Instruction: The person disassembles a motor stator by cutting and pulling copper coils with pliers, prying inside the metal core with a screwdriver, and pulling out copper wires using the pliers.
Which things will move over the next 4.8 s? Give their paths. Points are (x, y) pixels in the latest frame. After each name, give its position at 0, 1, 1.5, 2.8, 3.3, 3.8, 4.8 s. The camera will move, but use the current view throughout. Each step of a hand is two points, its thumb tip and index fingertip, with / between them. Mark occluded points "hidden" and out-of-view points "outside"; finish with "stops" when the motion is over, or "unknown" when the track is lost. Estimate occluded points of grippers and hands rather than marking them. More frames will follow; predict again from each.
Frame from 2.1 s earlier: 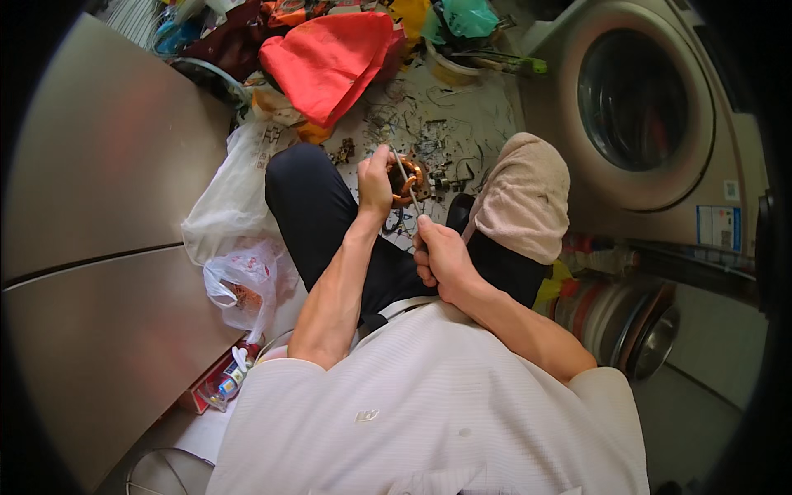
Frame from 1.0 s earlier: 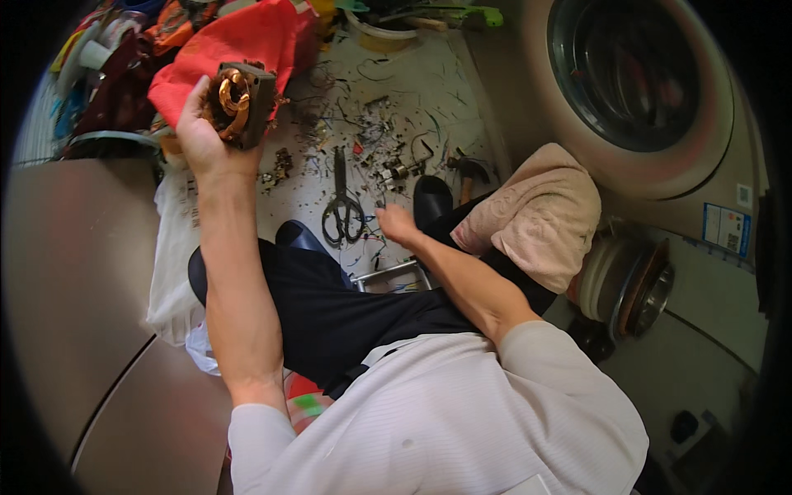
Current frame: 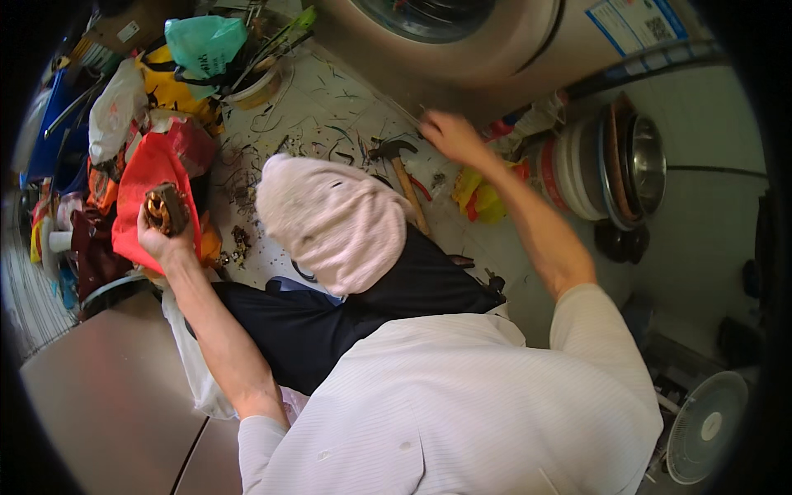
motor stator with copper windings: (166, 209) (179, 200) (151, 237) (190, 198) (181, 199) (191, 194) (232, 216)
red and black pliers: (459, 261) (452, 252) (449, 248) (112, 397) (119, 349) (116, 326) (190, 309)
left hand: (143, 207)/(150, 190) (150, 196)/(159, 178) (126, 235)/(136, 216) (162, 192)/(164, 188) (160, 191)/(158, 189) (171, 187)/(167, 183) (203, 188)/(212, 188)
right hand: (424, 127)/(426, 124) (412, 192)/(416, 193) (470, 267)/(467, 248) (294, 240)/(285, 240) (240, 257)/(239, 262) (237, 236)/(238, 246) (272, 251)/(261, 264)

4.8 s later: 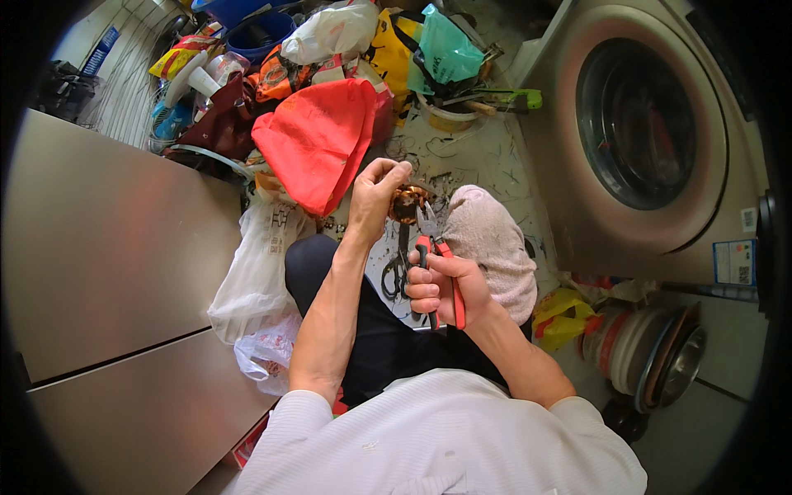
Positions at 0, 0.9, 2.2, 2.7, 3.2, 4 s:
motor stator with copper windings: (407, 203) (430, 235) (449, 236) (448, 238) (436, 240) (439, 244)
red and black pliers: (433, 257) (449, 302) (467, 305) (463, 305) (454, 305) (464, 308)
left hand: (404, 163)/(405, 169) (425, 216)/(429, 221) (448, 214)/(454, 219) (447, 214)/(452, 218) (432, 213)/(438, 215) (447, 216)/(447, 219)
right hand: (432, 255)/(415, 257) (433, 314)/(444, 318) (453, 328)/(453, 319) (448, 330)/(449, 318) (444, 323)/(432, 311) (453, 315)/(464, 319)

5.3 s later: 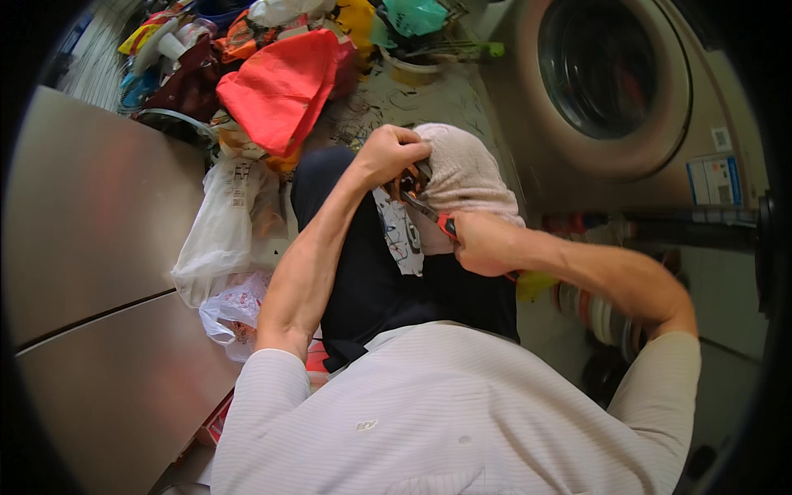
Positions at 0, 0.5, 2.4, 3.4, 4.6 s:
motor stator with copper windings: (410, 178) (402, 181) (360, 157) (372, 176) (368, 153)
red and black pliers: (444, 223) (441, 224) (435, 244) (436, 173) (416, 187)
left hand: (427, 149)/(423, 155) (421, 152)/(422, 163) (365, 138)/(365, 131) (376, 144)/(396, 143) (363, 132)/(363, 131)
right hand: (471, 245)/(468, 241) (446, 246)/(446, 237) (446, 277)/(424, 260) (460, 181)/(446, 146) (426, 199)/(427, 185)

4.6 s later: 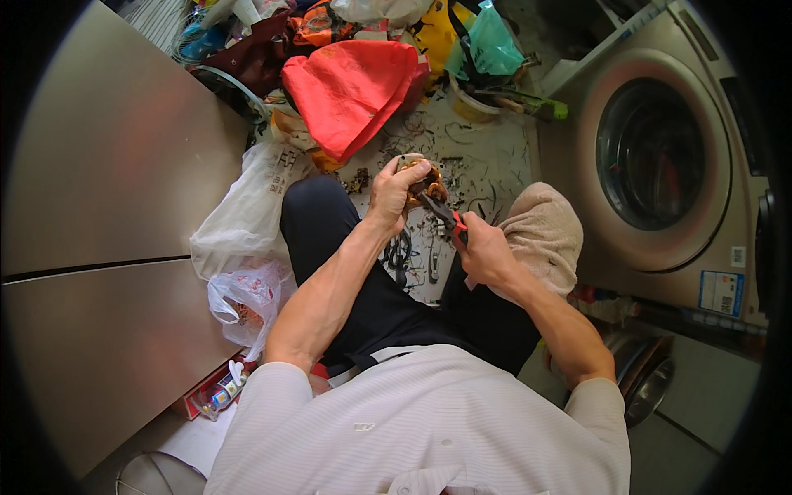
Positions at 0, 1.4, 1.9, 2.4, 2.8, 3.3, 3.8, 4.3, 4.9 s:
motor stator with copper windings: (421, 182) (461, 178) (412, 167) (406, 159) (407, 156) (401, 162) (418, 160) (417, 161) (410, 154)
red and black pliers: (455, 225) (445, 259) (478, 230) (490, 231) (463, 224) (456, 216) (460, 218) (451, 227) (433, 277)
small bundle of copper wire: hidden (420, 230) (479, 190) (489, 194) (460, 190) hidden hidden hidden hidden
left hand: (423, 161)/(421, 158) (449, 164)/(465, 160) (407, 149)/(416, 149) (402, 146)/(407, 141) (405, 143)/(406, 139) (396, 146)/(405, 143) (397, 139)/(433, 130) (403, 139)/(432, 139) (395, 132)/(422, 135)
right hand: (462, 240)/(466, 227) (461, 298)/(440, 279) (465, 248)/(461, 245) (477, 236)/(481, 243) (451, 227)/(454, 237) (445, 221)/(447, 229) (463, 220)/(445, 232) (451, 243)/(446, 246) (435, 309)/(413, 300)

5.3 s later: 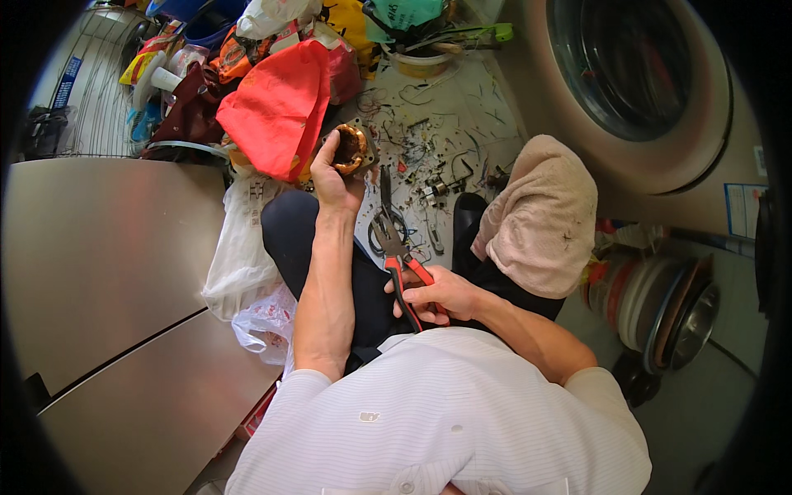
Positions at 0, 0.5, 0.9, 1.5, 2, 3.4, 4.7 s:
motor stator with copper windings: (349, 148) (346, 149) (309, 163) (314, 172) (345, 167) (353, 165) (352, 164)
red and black pliers: (400, 264) (397, 266) (380, 303) (398, 252) (427, 213) (430, 200) (435, 211)
left hand: (330, 136)/(349, 128) (321, 135)/(347, 122) (275, 155)/(310, 133) (282, 154)/(321, 145) (320, 143)/(337, 141) (333, 139)/(351, 137) (326, 137)/(350, 132)
right hand: (407, 296)/(390, 290) (405, 303)/(389, 294) (396, 333)/(387, 319) (407, 287)/(396, 293) (429, 241)/(420, 241) (445, 222)/(448, 211) (441, 239)/(440, 226)

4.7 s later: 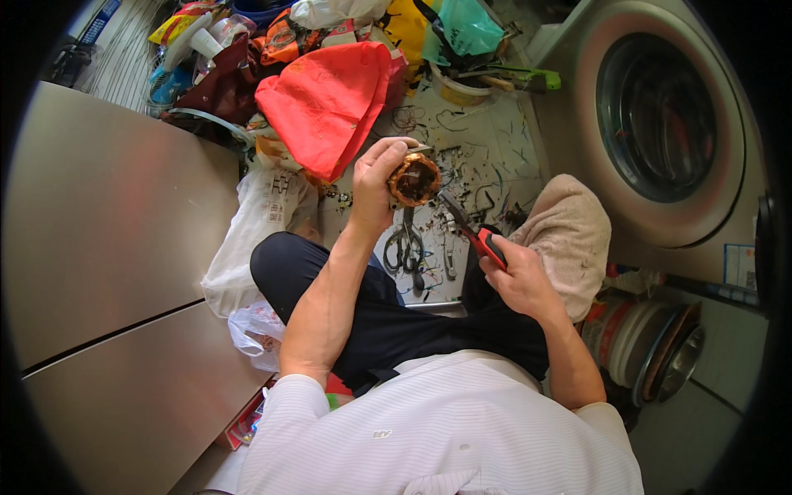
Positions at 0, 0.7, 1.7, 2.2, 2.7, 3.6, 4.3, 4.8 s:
motor stator with copper windings: (413, 177) (423, 184) (410, 165) (377, 140) (378, 141) (391, 139) (363, 132) (372, 133)
black-handled screwdriver: (415, 267) (415, 267) (415, 267) (415, 267) (412, 247) (414, 215) (445, 168) (457, 170)
red and black pliers: (479, 238) (474, 221) (464, 203) (444, 247) (439, 252) (428, 262) stops
left hand: (393, 144)/(415, 145) (433, 160)/(432, 160) (424, 158)/(415, 147) (355, 111)/(367, 111) (334, 116)/(388, 114) (345, 119)/(377, 112) (323, 111)/(373, 102) (332, 107)/(381, 104)
right hand: (484, 265)/(483, 252) (498, 247)/(492, 218) (478, 223)/(481, 218) (446, 261)/(450, 261) (421, 265)/(423, 261) (416, 229)/(420, 230) (478, 209)/(462, 171) (497, 213)/(477, 173)

